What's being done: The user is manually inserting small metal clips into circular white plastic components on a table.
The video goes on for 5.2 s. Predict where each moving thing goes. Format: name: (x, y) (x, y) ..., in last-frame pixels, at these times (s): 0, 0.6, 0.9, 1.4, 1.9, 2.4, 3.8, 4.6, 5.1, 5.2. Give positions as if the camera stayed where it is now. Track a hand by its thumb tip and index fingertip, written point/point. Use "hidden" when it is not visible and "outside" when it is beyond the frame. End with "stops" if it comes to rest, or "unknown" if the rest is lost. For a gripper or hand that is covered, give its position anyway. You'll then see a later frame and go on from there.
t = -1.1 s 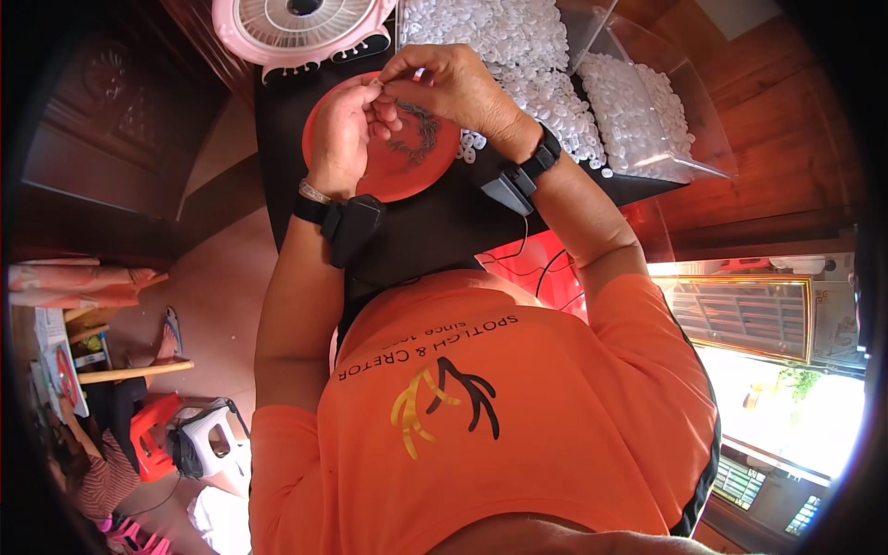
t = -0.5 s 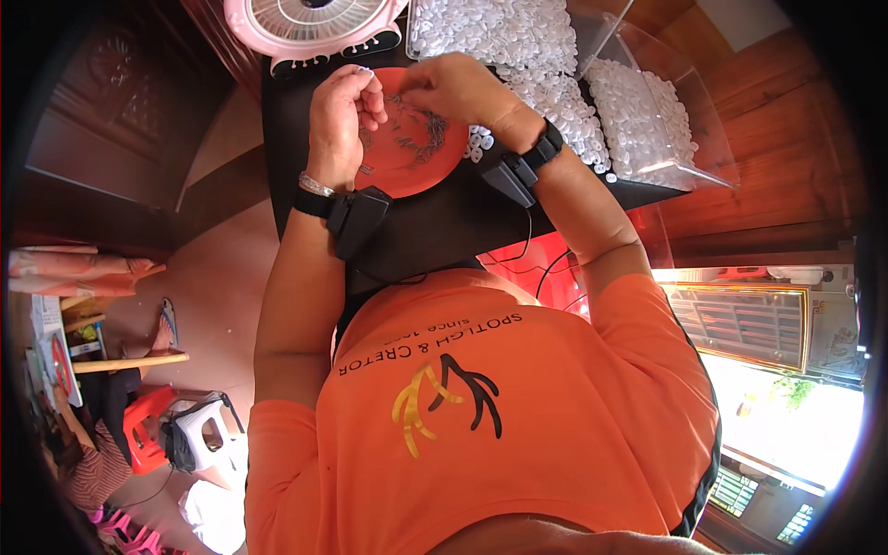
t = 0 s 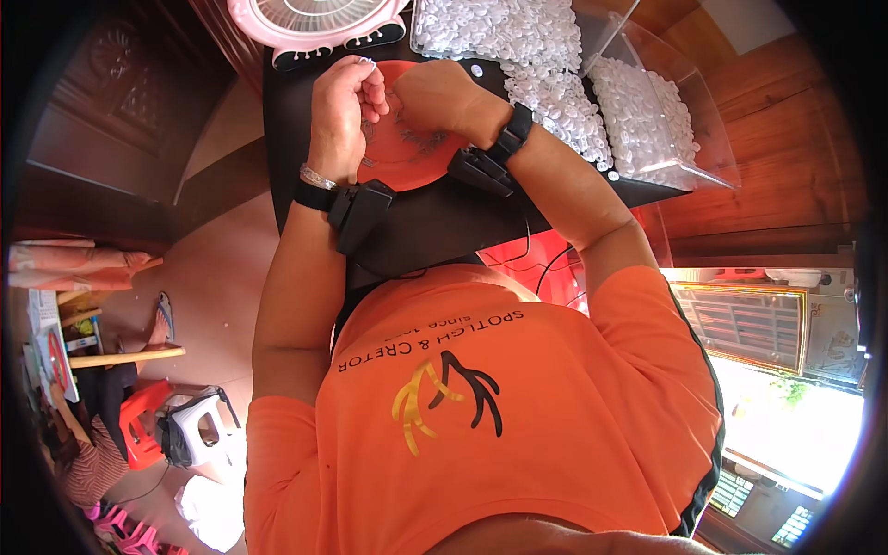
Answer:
white plastic component: (365, 61) (371, 66) (394, 73) (404, 76) (408, 79) (403, 81) (387, 75) (387, 78) (392, 78) (396, 81)
small metal pin: hidden (400, 89) (418, 67) (410, 72) (410, 75) (401, 79) (391, 66) (390, 68) (393, 70) (399, 72)
left hand: (368, 63)/(377, 80) (371, 68)/(380, 84) (394, 76)/(403, 91) (406, 80)/(411, 96) (410, 81)/(412, 100) (408, 83)/(413, 100) (380, 74)/(391, 88) (375, 75)/(388, 92) (383, 77)/(397, 89) (390, 80)/(403, 94)
right hand: (412, 111)/(418, 106) (408, 80)/(400, 84) (419, 60)/(420, 78) (416, 62)/(412, 76) (414, 65)/(412, 79) (408, 73)/(410, 86) (404, 85)/(395, 80) (408, 77)/(407, 75) (421, 66)/(415, 64) (422, 64)/(414, 63)

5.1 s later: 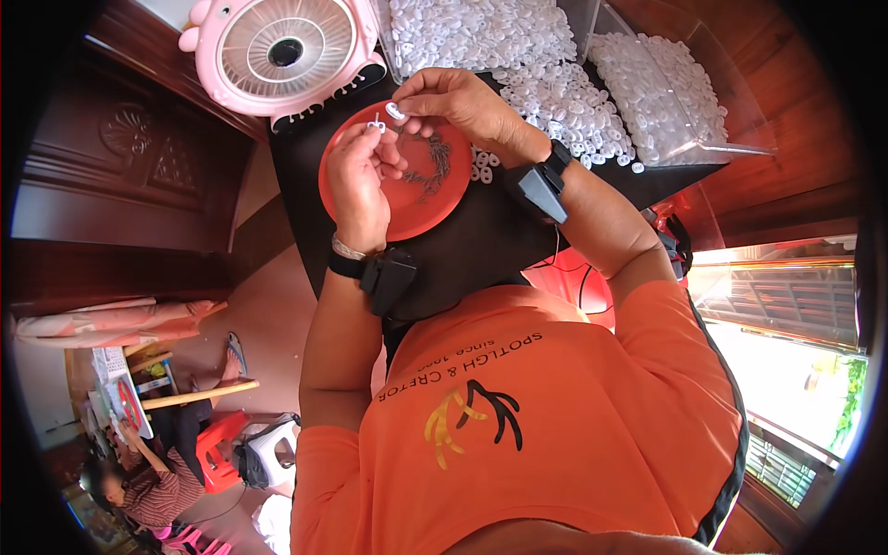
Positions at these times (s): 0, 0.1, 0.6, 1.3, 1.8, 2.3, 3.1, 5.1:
white plastic component: (395, 111) (395, 110) (394, 114) (384, 122) (382, 126) (386, 132) (386, 131) hidden
left hand: (369, 128)/(387, 136) (376, 129)/(394, 138) (380, 131)/(394, 141) (383, 131)/(397, 141) (374, 130)/(392, 132) (372, 128)/(390, 133) (362, 131)/(384, 117) unknown
right hand: (402, 106)/(397, 105) (403, 104)/(396, 103) (399, 107)/(394, 105) (395, 126)/(389, 121) (393, 144)/(388, 120) (389, 153)/(382, 122) (383, 148)/(380, 123) (505, 109)/(494, 103)

